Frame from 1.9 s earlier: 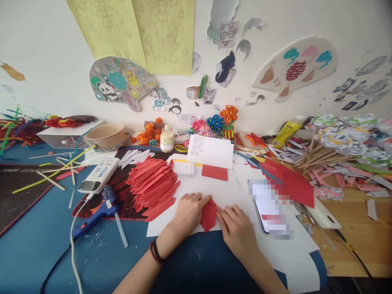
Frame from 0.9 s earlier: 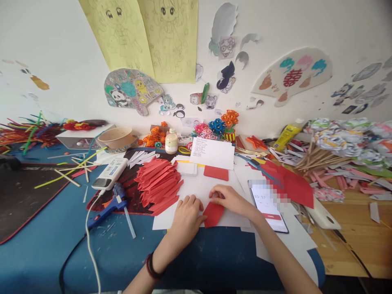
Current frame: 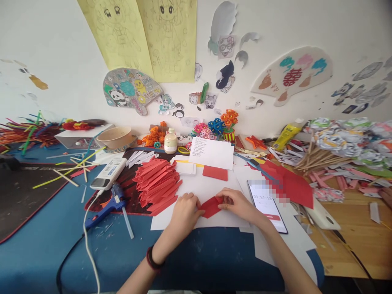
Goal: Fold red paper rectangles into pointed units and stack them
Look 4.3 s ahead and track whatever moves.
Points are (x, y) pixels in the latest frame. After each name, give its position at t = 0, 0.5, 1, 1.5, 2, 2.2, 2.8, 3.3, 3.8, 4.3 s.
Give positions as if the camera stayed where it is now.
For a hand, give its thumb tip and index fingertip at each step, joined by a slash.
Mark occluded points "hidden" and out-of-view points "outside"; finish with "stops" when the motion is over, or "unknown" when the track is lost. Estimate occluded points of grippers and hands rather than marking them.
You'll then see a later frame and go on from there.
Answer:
red paper piece: (211, 207) (209, 199) stops
left hand: (202, 211)/(199, 209) (201, 196)/(201, 195) (200, 194)/(202, 193) (200, 191)/(202, 192) (199, 190)/(203, 195) (204, 197)/(204, 198) (205, 198)/(207, 196) (205, 198)/(206, 197) (199, 198)/(207, 193) (202, 197)/(204, 197)
right hand: (217, 204)/(216, 201) (215, 195)/(219, 200) (217, 193)/(214, 192) (215, 192)/(215, 192) (216, 191)/(213, 194) (217, 192)/(212, 194) (217, 197)/(211, 195) (216, 196)/(210, 194) (223, 198)/(211, 193) (229, 203)/(211, 196)

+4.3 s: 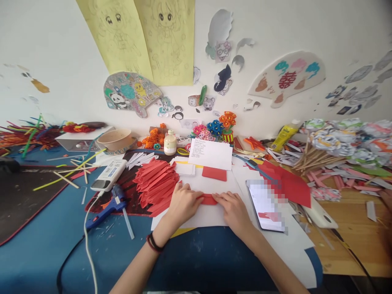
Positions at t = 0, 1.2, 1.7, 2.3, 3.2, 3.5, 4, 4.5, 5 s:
left hand: (201, 198)/(203, 197) (208, 198)/(204, 203) (205, 200)/(204, 197) (204, 195)/(204, 196) (203, 195)/(209, 196) (209, 199)/(209, 196) (209, 201)/(209, 198) (206, 203)/(207, 205) (205, 203)/(206, 204)
right hand: (227, 203)/(210, 196) (215, 196)/(213, 195) (216, 199)/(219, 200) (215, 195)/(219, 198) (216, 193)/(217, 200) (217, 193)/(218, 203) (216, 200)/(215, 198) (219, 200)/(217, 204) (219, 201)/(214, 199)

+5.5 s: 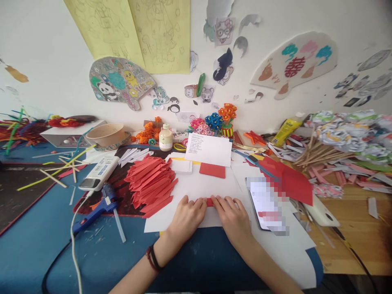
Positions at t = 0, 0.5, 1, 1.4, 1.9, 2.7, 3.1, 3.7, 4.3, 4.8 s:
red paper piece: (209, 202) (208, 202) (210, 205) (210, 200) (210, 200) (203, 195) (198, 200) (193, 199) stops
left hand: (199, 206)/(206, 200) (205, 200)/(204, 199) (203, 202)/(204, 202) (199, 199)/(200, 204) (197, 200)/(197, 204) (195, 195)/(194, 198) (192, 198)/(192, 205) (186, 201)/(186, 204) (175, 199)/(175, 201) (171, 207)/(178, 201)
right hand: (223, 206)/(212, 197) (220, 202)/(213, 199) (219, 201)/(217, 203) (219, 196)/(217, 205) (221, 202)/(213, 201) (212, 194)/(208, 195) (203, 194)/(203, 201) (197, 195)/(198, 203) (200, 191)/(200, 194) (199, 191)/(204, 203)

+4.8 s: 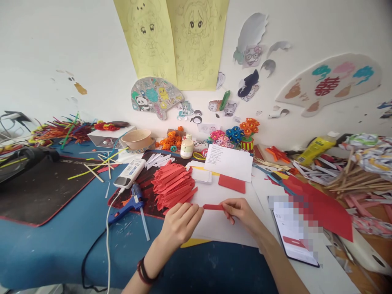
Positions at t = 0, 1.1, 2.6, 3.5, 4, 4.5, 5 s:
red paper piece: (213, 207) (179, 213) stops
red paper piece: hidden (232, 184) (231, 182) (232, 184) (230, 219) (229, 216) (231, 213)
left hand: (197, 214)/(203, 210) (162, 185)/(163, 186) (199, 198)/(200, 198) (212, 214)/(214, 218) (215, 219)/(219, 221) (222, 231)/(230, 220) (225, 234)/(230, 221)
right hand: (223, 202)/(226, 216) (224, 200)/(216, 206) (241, 187)/(235, 187) (244, 190)/(240, 196) (239, 229)/(230, 226) (232, 210)/(232, 214) (241, 238)/(231, 219)

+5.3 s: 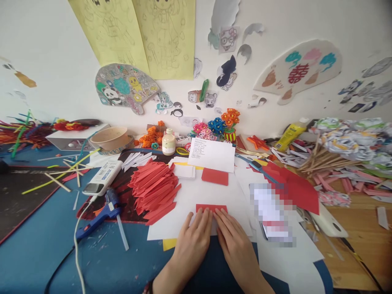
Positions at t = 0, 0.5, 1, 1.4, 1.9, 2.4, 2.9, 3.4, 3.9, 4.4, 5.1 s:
red paper piece: (211, 209) (212, 209) (211, 210) (211, 210) (211, 211) (208, 211) (206, 211) (210, 211) (214, 208) (213, 202) (217, 201)
left hand: (207, 229)/(213, 214) (207, 230)/(214, 215) (207, 228)/(213, 214) (208, 222)/(210, 219) (203, 224)/(207, 218) (200, 223)/(202, 217) (194, 222)/(197, 216) (200, 216)/(206, 208) (210, 206)/(212, 214) (216, 201)/(208, 209) (220, 202)/(220, 191)
right hand: (222, 229)/(213, 212) (224, 231)/(212, 214) (224, 228)/(213, 215) (226, 220)/(217, 216) (239, 225)/(228, 217) (231, 224)/(216, 213) (232, 224)/(217, 213) (232, 223)/(217, 214) (221, 200)/(220, 209) (216, 194)/(214, 199) (216, 193)/(220, 192)

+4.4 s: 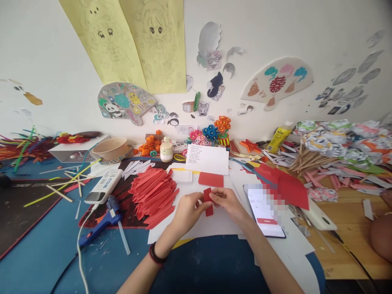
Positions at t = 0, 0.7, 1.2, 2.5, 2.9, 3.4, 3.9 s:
red paper piece: (208, 202) (213, 202) (210, 200) (205, 209) stops
left hand: (211, 201)/(204, 209) (215, 201)/(215, 192) (211, 200)/(210, 192) (202, 197)/(205, 195) (200, 197)/(205, 195) (198, 199)/(203, 198) (195, 199)/(199, 198)
right hand: (210, 194)/(209, 199) (210, 193)/(215, 193) (210, 192)/(210, 187) (210, 199)/(208, 193) stops

